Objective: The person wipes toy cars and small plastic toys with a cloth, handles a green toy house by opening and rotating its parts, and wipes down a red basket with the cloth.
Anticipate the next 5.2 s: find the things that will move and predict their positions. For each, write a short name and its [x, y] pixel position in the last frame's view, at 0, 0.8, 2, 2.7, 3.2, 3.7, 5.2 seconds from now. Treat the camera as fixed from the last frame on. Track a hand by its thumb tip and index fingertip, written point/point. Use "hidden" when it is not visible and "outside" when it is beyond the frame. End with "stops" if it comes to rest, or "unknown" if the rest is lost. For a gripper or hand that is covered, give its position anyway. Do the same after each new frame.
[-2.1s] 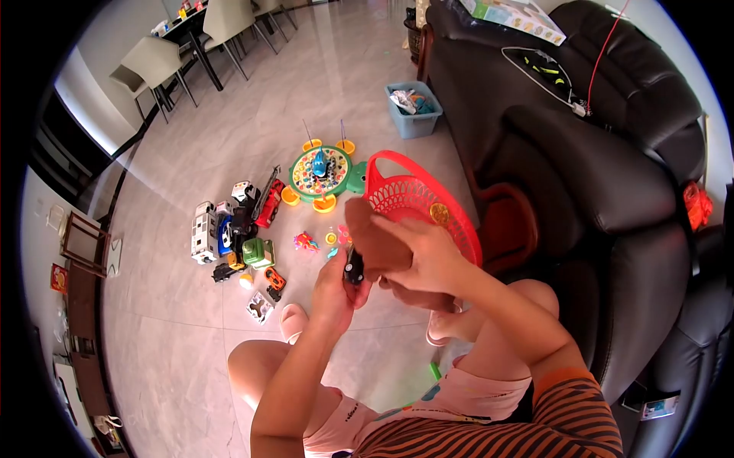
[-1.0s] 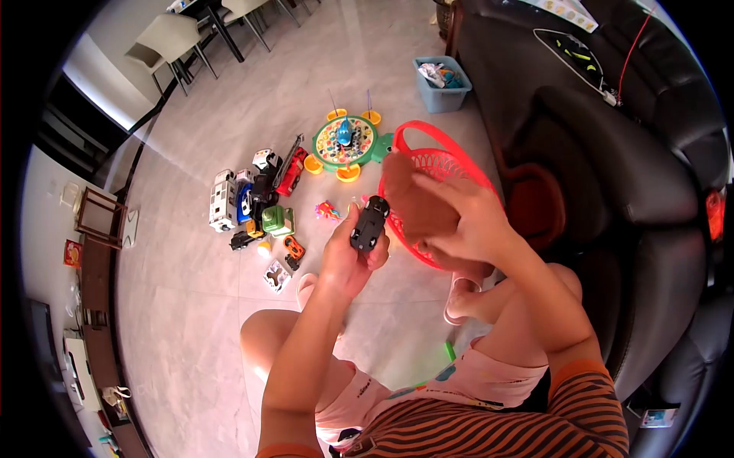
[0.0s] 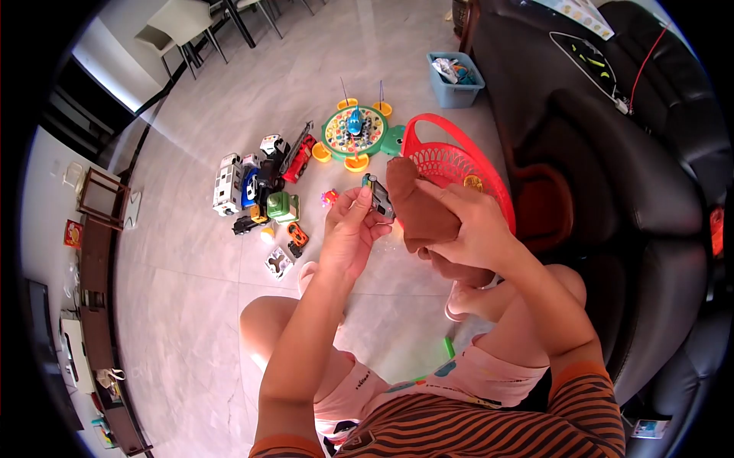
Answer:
brown cloth: [424, 215] [457, 214] [428, 203] [426, 205] [397, 239] [449, 189] [412, 226]
small grey and blue toy car: [378, 198] [409, 203] [387, 194] [395, 208] [398, 187] [393, 203] [382, 237]
left hand: [361, 188]/[372, 191] [395, 209]/[399, 194] [377, 203]/[370, 192] [392, 212]/[385, 185] [378, 209]/[384, 195] [390, 214]/[386, 188] [382, 209]/[384, 192]
right hand: [432, 244]/[422, 184] [449, 214]/[449, 173] [429, 225]/[432, 167] [423, 234]/[427, 169] [413, 267]/[396, 209] [443, 207]/[450, 150] [419, 253]/[410, 196]

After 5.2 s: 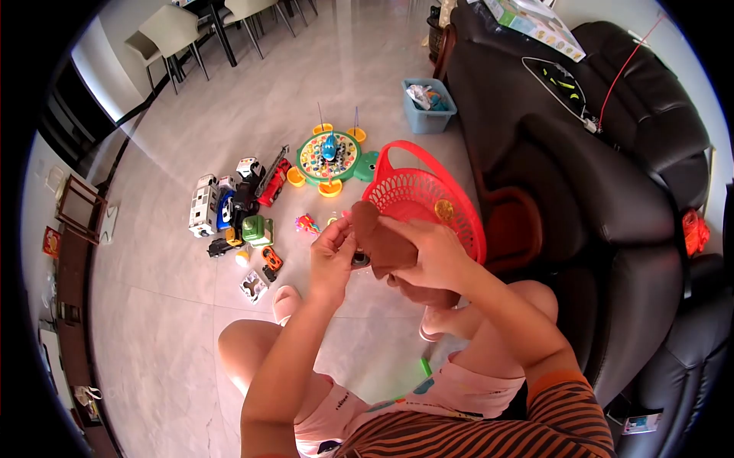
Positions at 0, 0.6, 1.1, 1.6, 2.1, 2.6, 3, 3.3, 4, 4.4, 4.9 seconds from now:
brown cloth: [387, 248] [390, 250] [404, 235] [422, 219] [480, 189] [475, 189] [487, 190] [481, 191] [452, 194] [462, 194] [443, 218]
small grey and blue toy car: [359, 259] [374, 211] [361, 231] [368, 232] [267, 297] [251, 281] [254, 274] stops
red plastic basket: [422, 210] [422, 210] [422, 210] [422, 210] [422, 210] [422, 210] [422, 210] [413, 209] [391, 223] [398, 225] [404, 235]
left hand: [358, 233]/[360, 217] [369, 239]/[360, 215] [371, 242]/[365, 218] [365, 247]/[361, 228] [267, 293]/[265, 298] [255, 281]/[253, 280] [345, 221]/[342, 214] [387, 234]/[386, 231] [358, 246]/[357, 243] [369, 246]/[369, 244] [387, 246]/[387, 247]
right hand: [394, 274]/[384, 221] [401, 276]/[385, 221] [409, 263]/[399, 206] [414, 236]/[416, 191] [469, 180]/[479, 147] [459, 178]/[464, 149] [477, 177]/[481, 147] [459, 188]/[462, 155] [434, 195]/[439, 161] [445, 200]/[446, 161] [413, 211]/[422, 175]

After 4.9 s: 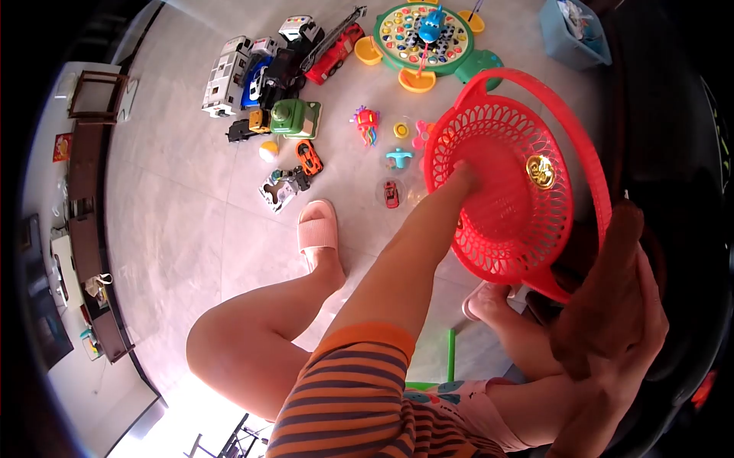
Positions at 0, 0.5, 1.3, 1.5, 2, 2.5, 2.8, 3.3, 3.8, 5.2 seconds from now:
brown cloth: [602, 298] [515, 293] [371, 242] [369, 245] [369, 245] [369, 245] [369, 245] [369, 245] [369, 245] [457, 204]
small teal plastic stick: hidden hidden [330, 205] [326, 198] [317, 183] [285, 139] [289, 138] [366, 230] hidden [337, 175]
left hand: [470, 187]/[468, 185] [447, 196]/[457, 189] [319, 209]/[320, 210] [345, 216]/[345, 216] [315, 187]/[315, 187] [304, 194]/[306, 193] [333, 223]/[337, 222] [328, 219]/[331, 218] [317, 214]/[322, 211] [338, 180]/[332, 181]
right hand: [590, 307]/[636, 240] [508, 338]/[533, 269] [361, 245]/[367, 214] [344, 214]/[344, 204] [316, 182]/[318, 186] [284, 136]/[285, 137] [291, 131]/[291, 134] [370, 223]/[367, 225] [311, 184]/[313, 184] [479, 249]/[478, 178]

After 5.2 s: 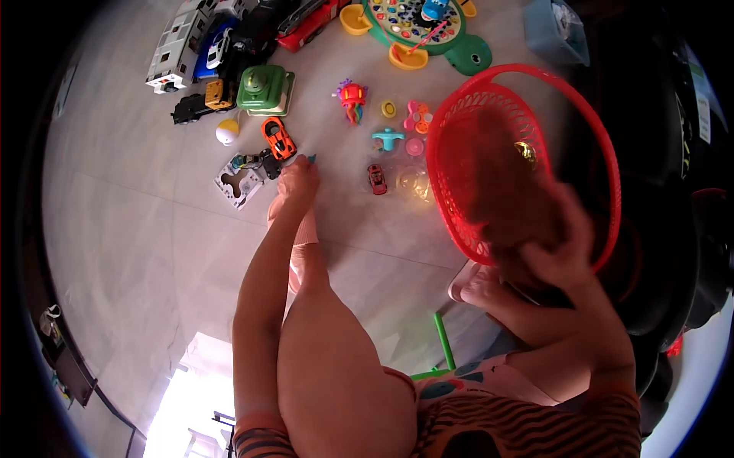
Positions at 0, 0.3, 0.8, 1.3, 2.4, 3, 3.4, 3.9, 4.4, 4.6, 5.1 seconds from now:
brown cloth: [513, 200] [625, 235] [676, 300] hidden hidden hidden hidden [720, 245] hidden [701, 229] [689, 257]
red plastic basket: [491, 172] [491, 172] [538, 169] [525, 243] hidden [580, 165] [591, 207] [573, 149] [524, 187] [553, 176] [514, 217]
left hand: [314, 165]/[306, 165] [330, 133]/[321, 130] [585, 111]/[603, 69] [677, 285]/[695, 270] unknown
right hand: [533, 244]/[541, 178] [641, 257]/[637, 193] [675, 322]/[681, 288] unknown

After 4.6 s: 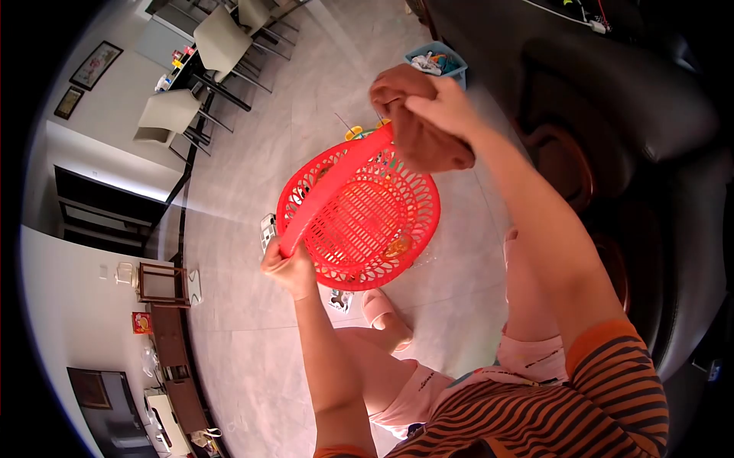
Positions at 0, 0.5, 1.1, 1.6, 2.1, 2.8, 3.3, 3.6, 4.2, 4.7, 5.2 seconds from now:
brown cloth: [416, 120] [428, 141] [335, 198] [358, 135] [394, 108] [413, 141] [385, 172] [394, 170] [410, 168] [411, 192] [416, 204]
red plastic basket: [359, 214] [396, 232] [399, 234] [391, 216] [399, 188] [400, 188] [403, 197] [400, 194] [392, 202] [425, 231] [421, 228]
left hand: [294, 231]/[297, 243] [296, 225]/[298, 235] [338, 216]/[332, 225] [325, 218]/[318, 224] [340, 206]/[327, 209] [316, 215]/[314, 233] [325, 209]/[322, 226] [327, 206]/[323, 224] [301, 214]/[296, 221] [323, 245]/[298, 258] [407, 258]/[400, 255]
right hand: [408, 102]/[406, 88] [414, 115]/[409, 111] [339, 199]/[351, 177] [359, 148]/[360, 120] [383, 87]/[387, 70] [392, 87]/[383, 65] [358, 126]/[348, 93] [365, 121]/[355, 94] [380, 157]/[364, 122] [394, 189]/[385, 156] [397, 198]/[385, 164]

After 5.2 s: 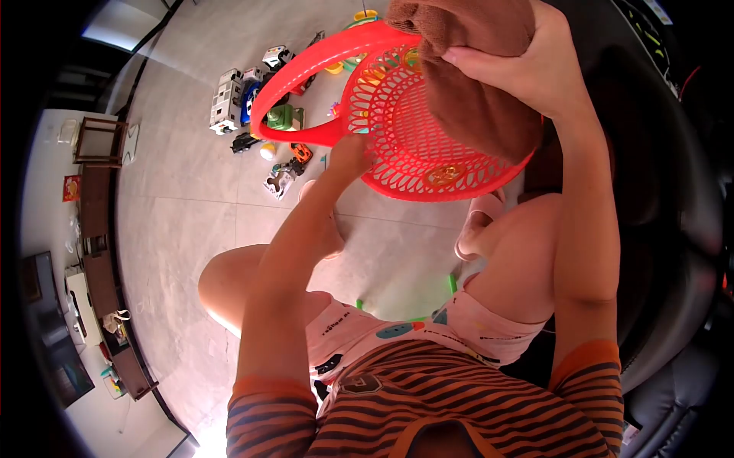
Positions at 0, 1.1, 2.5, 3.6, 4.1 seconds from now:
brown cloth: [476, 78] [452, 55] [540, 99] [398, 234] [418, 223]
red plastic basket: [430, 124] [419, 169] [474, 110] [485, 125] [485, 125]
green toy house: [284, 118] [284, 118] [284, 118] [263, 108] [298, 170]
left hand: [375, 157]/[367, 150] [381, 182]/[382, 177] [295, 138]/[296, 141] [235, 106]/[233, 102] [244, 176]/[240, 136]
right hand: [456, 53]/[460, 4] [445, 61]/outside [531, 79]/[543, 60] [415, 246]/[407, 228] [384, 106]/[332, 157]

